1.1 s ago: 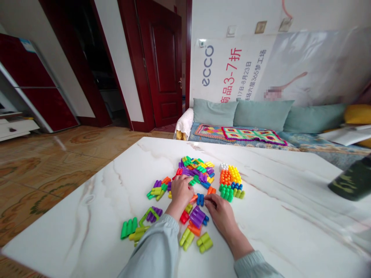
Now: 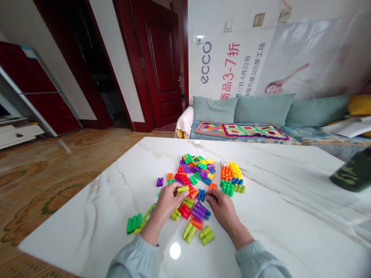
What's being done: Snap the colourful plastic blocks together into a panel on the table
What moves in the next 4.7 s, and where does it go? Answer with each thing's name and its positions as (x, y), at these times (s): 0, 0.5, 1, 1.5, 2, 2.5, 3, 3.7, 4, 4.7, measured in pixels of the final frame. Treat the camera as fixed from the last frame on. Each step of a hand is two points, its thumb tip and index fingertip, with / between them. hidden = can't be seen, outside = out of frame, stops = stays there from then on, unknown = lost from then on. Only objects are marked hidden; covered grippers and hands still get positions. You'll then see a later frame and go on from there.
lime green plastic block: (183, 189) (203, 196) (253, 190) (242, 191) (239, 190) stops
lime green plastic block: (188, 202) (188, 202) (188, 202) (188, 202) (188, 202) (188, 204) (192, 197) (208, 198) (211, 198) (240, 194)
left hand: (186, 192)/(185, 190) (203, 197)/(203, 198) (192, 189)/(195, 193) (182, 185)/(186, 189) (174, 184)/(173, 186) (187, 208)/(195, 199) (191, 200)/(195, 193) (203, 199)/(211, 199) (203, 198)/(207, 191) (200, 195)/(202, 192)
right hand: (208, 196)/(206, 197) (203, 199)/(200, 195) (253, 191)/(254, 189) (245, 196)/(246, 190) (244, 194)/(246, 193) (238, 192)/(239, 193) (212, 203)/(208, 201) (210, 201)/(206, 194) (214, 199)/(213, 195) (245, 197)/(244, 194)

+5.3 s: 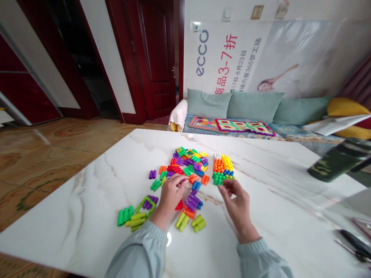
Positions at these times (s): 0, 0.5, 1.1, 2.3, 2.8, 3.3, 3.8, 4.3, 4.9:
lime green plastic block: (199, 223) (198, 221) (242, 179) (232, 187) stops
purple plastic block: (192, 202) (192, 202) (192, 202) (192, 202) (192, 202) (189, 200) (195, 193) (204, 188) (210, 191)
left hand: (187, 180)/(189, 180) (187, 181)/(190, 181) (188, 182)/(190, 181) (188, 182)/(191, 182) (188, 183)/(191, 183) (188, 182)/(191, 182) (189, 183)/(192, 182) (195, 189)/(196, 185) (198, 192)/(199, 192)
right hand: (219, 188)/(221, 187) (197, 226)/(190, 217) (237, 181)/(238, 177) (238, 190)/(235, 186) (237, 189)/(237, 184) (186, 209)/(187, 194) (196, 197)/(194, 192) (205, 190)/(205, 187) (216, 190)/(213, 189)

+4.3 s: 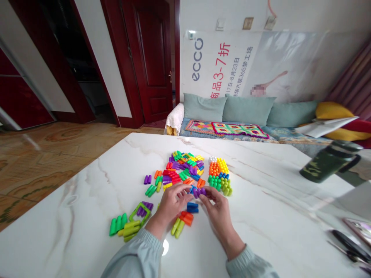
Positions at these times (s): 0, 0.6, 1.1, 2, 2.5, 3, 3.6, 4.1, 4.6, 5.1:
purple plastic block: (199, 192) (206, 196) (213, 194) (215, 189) stops
purple plastic block: (167, 180) (167, 180) (167, 180) (167, 180) (167, 180) (167, 178) (173, 183) (171, 180) (198, 197) (224, 194)
left hand: (191, 194)/(192, 190) (194, 197)/(195, 197) (193, 195)/(194, 196) (191, 193)/(193, 196) (164, 180)/(165, 172) (173, 185)/(172, 177) (172, 187)/(175, 177) (174, 182)/(174, 178) (195, 199)/(195, 197) (191, 194)/(193, 195)
right hand: (201, 195)/(201, 192) (212, 194)/(209, 193) (220, 192)/(221, 190) (212, 199)/(207, 192) (209, 199)/(205, 198) (209, 199)/(204, 199) (208, 199)/(204, 198) (207, 199)/(203, 199) (197, 203)/(198, 195) (220, 197)/(225, 192)

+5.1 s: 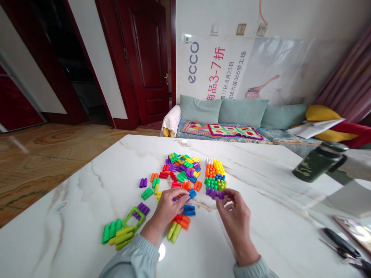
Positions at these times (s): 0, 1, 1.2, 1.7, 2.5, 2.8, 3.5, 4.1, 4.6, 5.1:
purple plastic block: (220, 195) (210, 196) (213, 195) stops
red plastic block: (173, 177) (173, 177) (173, 177) (172, 177) (184, 198) (185, 201) (194, 196) (194, 195) (194, 196) (198, 193)
left hand: (188, 197)/(189, 197) (186, 193)/(187, 196) (183, 190)/(185, 193) (171, 186)/(177, 171) (184, 190)/(185, 192) (187, 191)/(184, 196) (191, 194)/(190, 187) (193, 198)/(190, 196) (194, 199)/(190, 198) (173, 182)/(175, 188)
right hand: (216, 198)/(221, 194) (213, 196)/(214, 192) (197, 196)/(197, 193) (193, 198)/(189, 198) (192, 198)/(189, 194) (189, 201)/(188, 199) (196, 199)/(197, 193) (197, 200)/(196, 193) (192, 202)/(196, 191) (202, 195)/(202, 189)

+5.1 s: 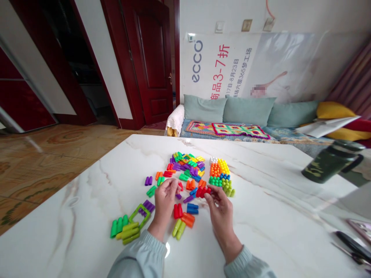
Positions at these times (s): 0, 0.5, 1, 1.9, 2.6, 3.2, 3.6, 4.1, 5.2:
red plastic block: (203, 192) (199, 193) (196, 194) (198, 193) (195, 198) stops
red plastic block: (178, 211) (178, 210) (178, 201) (187, 190) (183, 200) (179, 208) (180, 208) (184, 199) (182, 191)
left hand: (178, 180)/(180, 186) (176, 211)/(187, 208) (181, 201)/(184, 203) (194, 192)/(192, 192) (191, 195)/(189, 195) (181, 186)/(180, 187) (182, 217)/(186, 203) (183, 206)/(189, 193) (188, 197)/(186, 191)
right hand: (207, 193)/(207, 188) (203, 194)/(202, 190) (200, 196)/(199, 191) (204, 193)/(203, 189) (199, 197)/(197, 192) stops

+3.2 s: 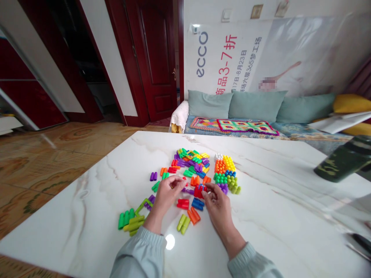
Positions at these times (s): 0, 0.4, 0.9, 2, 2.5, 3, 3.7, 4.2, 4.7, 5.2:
red plastic block: (200, 192) (200, 191) (200, 192) (198, 192) (198, 193) (241, 199) (236, 195) stops
red plastic block: (183, 204) (184, 204) (188, 194) (187, 187) (187, 190) (186, 189) (187, 189) (185, 198) (185, 198) hidden
red plastic block: (172, 170) (172, 170) (172, 170) (172, 170) (172, 170) (172, 170) (172, 170) (176, 169) (179, 167) (200, 196)
left hand: (186, 182)/(185, 183) (186, 212)/(191, 199) (188, 201)/(193, 189) (192, 193)/(191, 187) (194, 193)/(194, 191) (192, 191)/(192, 188) (189, 191)/(192, 188) (175, 174)/(174, 163) (180, 171)/(184, 168) (202, 196)/(199, 192)
right hand: (203, 192)/(204, 187) (204, 192)/(205, 187) (204, 192)/(204, 187) (203, 192)/(203, 187) (204, 193)/(203, 189) (249, 196)/(248, 194) (243, 194)/(243, 192) (200, 206)/(197, 208) (202, 206)/(200, 203) (206, 203)/(207, 197)

